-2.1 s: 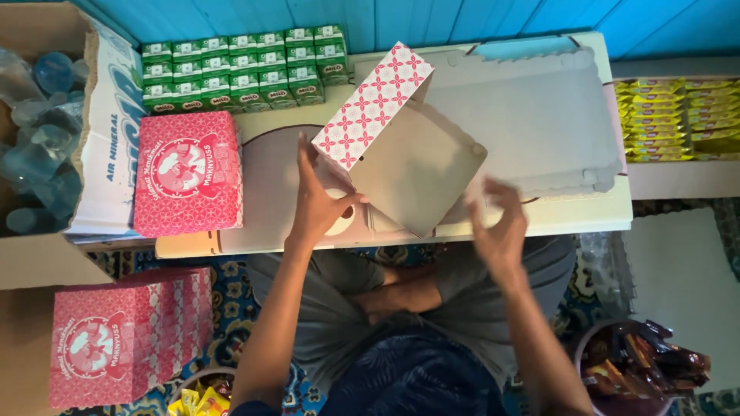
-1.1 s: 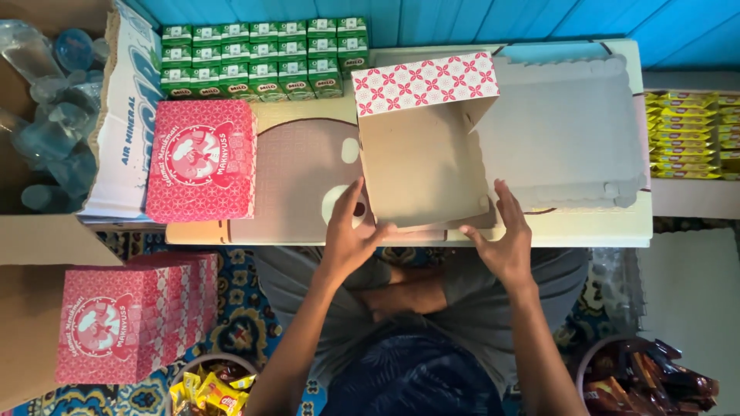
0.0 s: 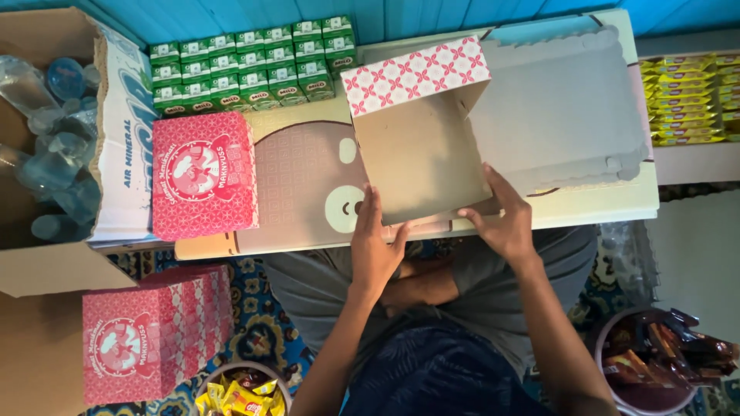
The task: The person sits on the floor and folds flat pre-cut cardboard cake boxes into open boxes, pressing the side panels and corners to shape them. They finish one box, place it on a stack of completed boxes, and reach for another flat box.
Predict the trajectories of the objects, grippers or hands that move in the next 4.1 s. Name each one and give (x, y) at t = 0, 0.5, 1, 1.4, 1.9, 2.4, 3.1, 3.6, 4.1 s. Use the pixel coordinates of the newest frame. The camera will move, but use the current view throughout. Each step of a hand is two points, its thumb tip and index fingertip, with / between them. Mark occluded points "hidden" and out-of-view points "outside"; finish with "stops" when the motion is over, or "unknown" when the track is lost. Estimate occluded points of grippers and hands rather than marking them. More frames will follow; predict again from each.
left hand: (410, 221)/(377, 187) (415, 217)/(379, 184) (405, 223)/(369, 193) (401, 221)/(381, 196) (422, 214)/(368, 174) (421, 210)/(376, 174) (408, 218)/(373, 185) (418, 225)/(366, 182) (428, 205)/(379, 166)
right hand: (456, 211)/(484, 165) (449, 207)/(477, 165) (460, 209)/(490, 162) (457, 206)/(483, 164) (442, 215)/(478, 144) (439, 214)/(470, 148) (452, 210)/(481, 163) (455, 214)/(488, 157) (444, 207)/(473, 147)

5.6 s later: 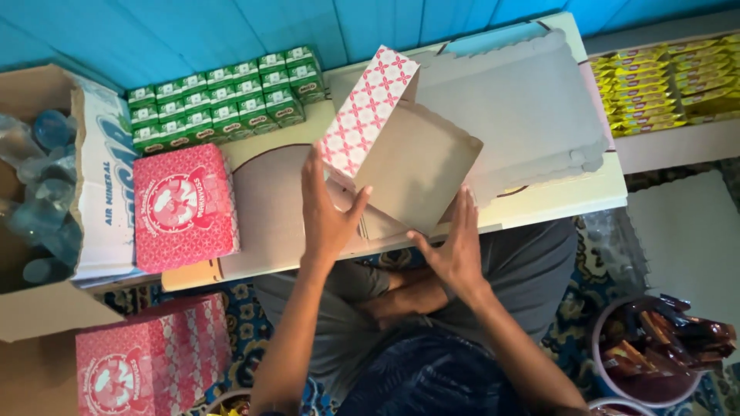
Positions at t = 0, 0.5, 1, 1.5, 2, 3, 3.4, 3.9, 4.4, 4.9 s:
pink patterned cardboard cake box: (399, 144) (401, 149) (403, 150) (400, 152) (401, 150) (409, 156) (402, 137) (384, 136) (376, 150) (388, 142)
left hand: (370, 187)/(314, 146) (382, 208)/(328, 177) (377, 206)/(325, 173) (382, 206)/(329, 174) (384, 203)/(332, 174) (394, 130)/(351, 102) (356, 149)/(288, 100) (383, 231)/(339, 209) (345, 226)/(311, 202) (328, 155)/(308, 141)
right hand: (408, 235)/(462, 187) (431, 213)/(476, 171) (465, 172)/(488, 129) (444, 120)/(444, 111) (445, 119)/(449, 117) (452, 215)/(469, 195) (493, 181)/(501, 152) (443, 48)/(415, 35) (424, 81)/(426, 29) (436, 127)/(447, 101)

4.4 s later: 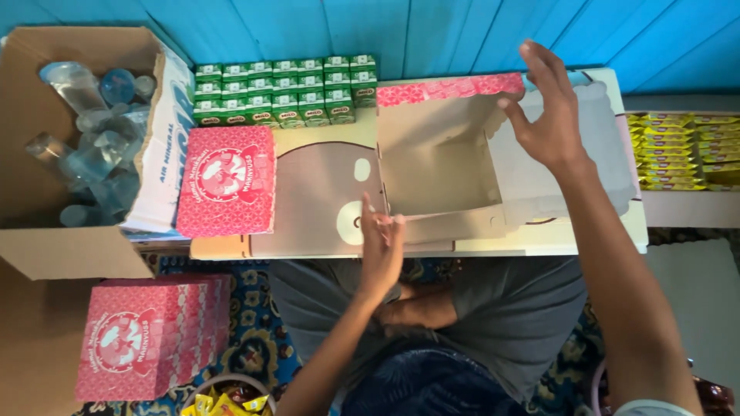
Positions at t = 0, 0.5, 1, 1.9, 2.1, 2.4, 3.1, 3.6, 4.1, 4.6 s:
pink patterned cardboard cake box: (444, 156) (446, 154) (444, 155) (447, 169) (448, 173) (448, 174) (444, 176) stops
left hand: (399, 223)/(366, 197) (390, 156)/(373, 140) (381, 148)/(376, 139) (377, 153)/(380, 135) (378, 155)/(381, 138) (380, 160)/(385, 134) (387, 204)/(383, 207) (390, 210)/(388, 213) (392, 213)/(388, 224) (392, 220)/(389, 227)
right hand: (503, 100)/(520, 54) (492, 148)/(505, 125) (497, 135)/(495, 132) (497, 139)/(492, 135) (499, 145)/(489, 127) (483, 152)/(487, 122) (515, 178)/(506, 180) (509, 188)/(503, 190) (508, 189)/(504, 196) (504, 191)/(502, 196)

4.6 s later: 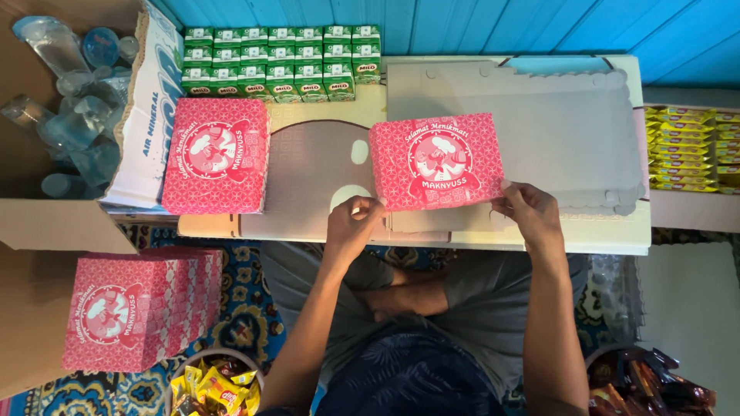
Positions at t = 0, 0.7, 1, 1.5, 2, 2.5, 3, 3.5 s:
pink patterned cardboard cake box: (438, 164) (434, 162) (431, 158) (423, 160) (309, 230) (285, 256) (260, 237) (210, 181)
left hand: (385, 206)/(382, 214) (390, 203)/(365, 174) (423, 198)/(408, 161) (407, 210)/(361, 163) (291, 278)/(250, 256) (271, 309)/(228, 285) (247, 303)/(181, 284) (260, 246)/(180, 237)
right hand: (505, 183)/(501, 188) (488, 180)/(509, 153) (442, 186)/(450, 154) (473, 174)/(487, 149) (362, 230)/(361, 195) (334, 249)/(334, 211) (326, 214)/(320, 181) (245, 125)/(237, 115)

